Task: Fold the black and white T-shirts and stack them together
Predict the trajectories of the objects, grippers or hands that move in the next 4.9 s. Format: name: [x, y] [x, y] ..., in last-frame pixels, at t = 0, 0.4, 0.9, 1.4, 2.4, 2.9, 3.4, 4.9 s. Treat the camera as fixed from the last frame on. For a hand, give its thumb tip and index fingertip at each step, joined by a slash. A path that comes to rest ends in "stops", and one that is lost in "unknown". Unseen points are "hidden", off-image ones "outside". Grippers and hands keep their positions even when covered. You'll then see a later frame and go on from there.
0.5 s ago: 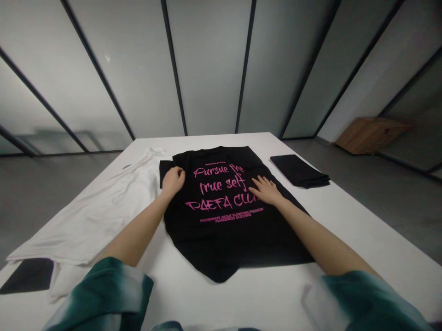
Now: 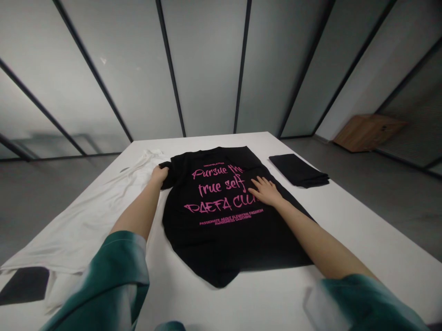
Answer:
left hand: [168, 169]/[165, 168] [148, 169]/[141, 166] [161, 150]/[161, 143] [195, 179]/[195, 171] [189, 175]/[192, 168] [198, 182]/[198, 180] [196, 181]/[193, 175] [190, 199]/[185, 199]

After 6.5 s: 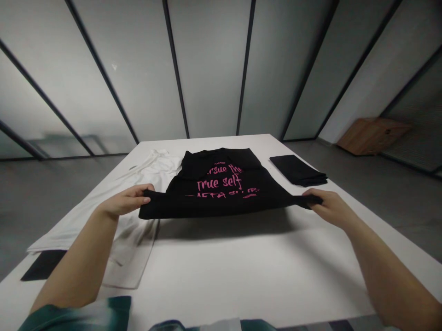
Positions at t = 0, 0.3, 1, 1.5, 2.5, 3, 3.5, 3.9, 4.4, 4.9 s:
black T-shirt with pink lettering: [222, 187] [227, 194] [226, 188] [226, 194] [225, 185] [225, 186] [225, 182] [227, 196] [227, 202] [228, 202]
left hand: [151, 200]/[149, 201] [132, 192]/[132, 191] [187, 180]/[183, 178] [179, 194]/[181, 193] [184, 164]/[179, 163] [181, 194]/[174, 199] [167, 180]/[165, 187] [165, 209]/[163, 211] [183, 189]/[176, 184] [182, 202]/[182, 200]
right hand: [309, 204]/[301, 202] [323, 201]/[321, 198] [263, 178]/[267, 176] [271, 192]/[274, 190] [259, 161]/[263, 155] [271, 183]/[278, 187] [283, 179]/[283, 181] [289, 191]/[288, 188] [269, 183]/[273, 182] [279, 185]/[277, 182]

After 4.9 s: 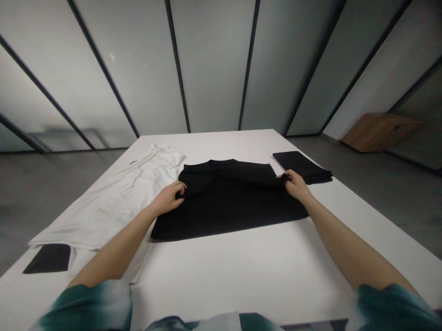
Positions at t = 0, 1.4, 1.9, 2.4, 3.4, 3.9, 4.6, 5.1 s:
black T-shirt with pink lettering: [229, 198] [224, 189] [223, 188] [224, 186] [228, 185] [228, 187] stops
left hand: [182, 198]/[182, 195] [180, 172]/[175, 167] [176, 156]/[177, 161] [186, 178]/[179, 167] [176, 205]/[176, 195] [167, 201]/[166, 192] [168, 199]/[169, 193] [167, 196]/[165, 190]
right hand: [282, 181]/[280, 178] [268, 172]/[271, 169] [270, 156]/[269, 159] [261, 172]/[265, 165] [291, 184]/[293, 190] [291, 191]/[290, 186] [284, 198]/[280, 193] [288, 198]/[285, 195]

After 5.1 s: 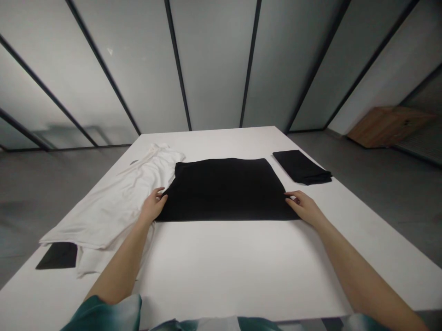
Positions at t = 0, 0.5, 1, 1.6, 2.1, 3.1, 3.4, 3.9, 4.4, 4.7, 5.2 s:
black T-shirt with pink lettering: [225, 189] [226, 190] [225, 190] [228, 191] [225, 191] [226, 189] [225, 190] [227, 189] [224, 185] [234, 173] [228, 131]
left hand: [168, 196]/[166, 190] [175, 185]/[175, 180] [184, 166]/[184, 165] [181, 170]/[183, 168] unknown
right hand: [286, 198]/[283, 195] [287, 198]/[284, 197] [287, 198]/[284, 197] [287, 198]/[285, 198] [287, 198]/[285, 197] [262, 211]/[248, 202] [260, 204]/[250, 198] [236, 219]/[233, 210] [242, 208]/[238, 202] [297, 167]/[285, 164] [281, 109]/[281, 107]

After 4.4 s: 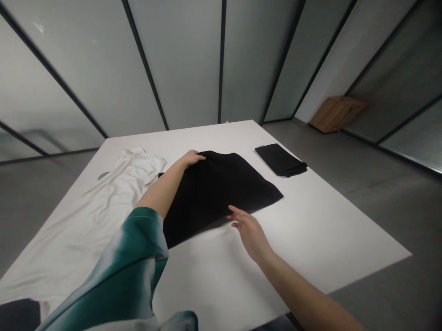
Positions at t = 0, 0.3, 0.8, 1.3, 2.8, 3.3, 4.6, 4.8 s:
black T-shirt with pink lettering: [213, 188] [223, 178] [212, 133] [215, 184] [214, 184] [213, 192] [208, 193] [208, 192]
left hand: [206, 159]/[204, 160] [181, 131]/[182, 135] [164, 101]/[163, 104] [171, 197]/[166, 192] [181, 212]/[185, 198] [174, 172]/[167, 165] [200, 233]/[199, 207] [198, 226]/[198, 214]
right hand: [236, 214]/[230, 207] [286, 171]/[274, 168] [263, 109]/[263, 107] [258, 189]/[258, 185] [249, 193]/[246, 187] [227, 247]/[219, 244] [228, 221]/[226, 212] [225, 228]/[224, 210]

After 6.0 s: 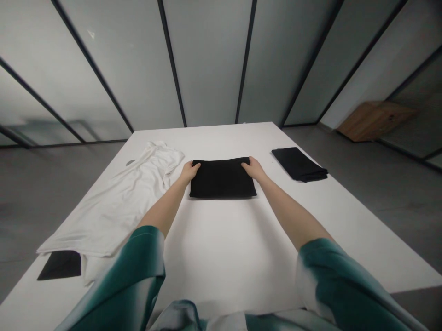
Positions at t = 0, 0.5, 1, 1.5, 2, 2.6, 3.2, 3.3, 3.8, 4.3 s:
black T-shirt with pink lettering: [222, 178] [220, 183] [222, 183] [222, 183] [221, 183] [223, 185] [359, 167] [352, 163] [313, 143] [300, 158]
left hand: [201, 164]/[199, 165] [209, 187]/[206, 178] [196, 182]/[195, 177] [198, 184]/[196, 178] [197, 183]/[193, 175] stops
right hand: [242, 164]/[242, 164] [230, 185]/[231, 176] [253, 178]/[251, 176] [246, 179]/[247, 179] [240, 185]/[242, 182] [242, 186]/[239, 180] [370, 147]/[387, 149] [366, 140]/[383, 143] [323, 155]/[329, 154] [315, 177]/[323, 177]

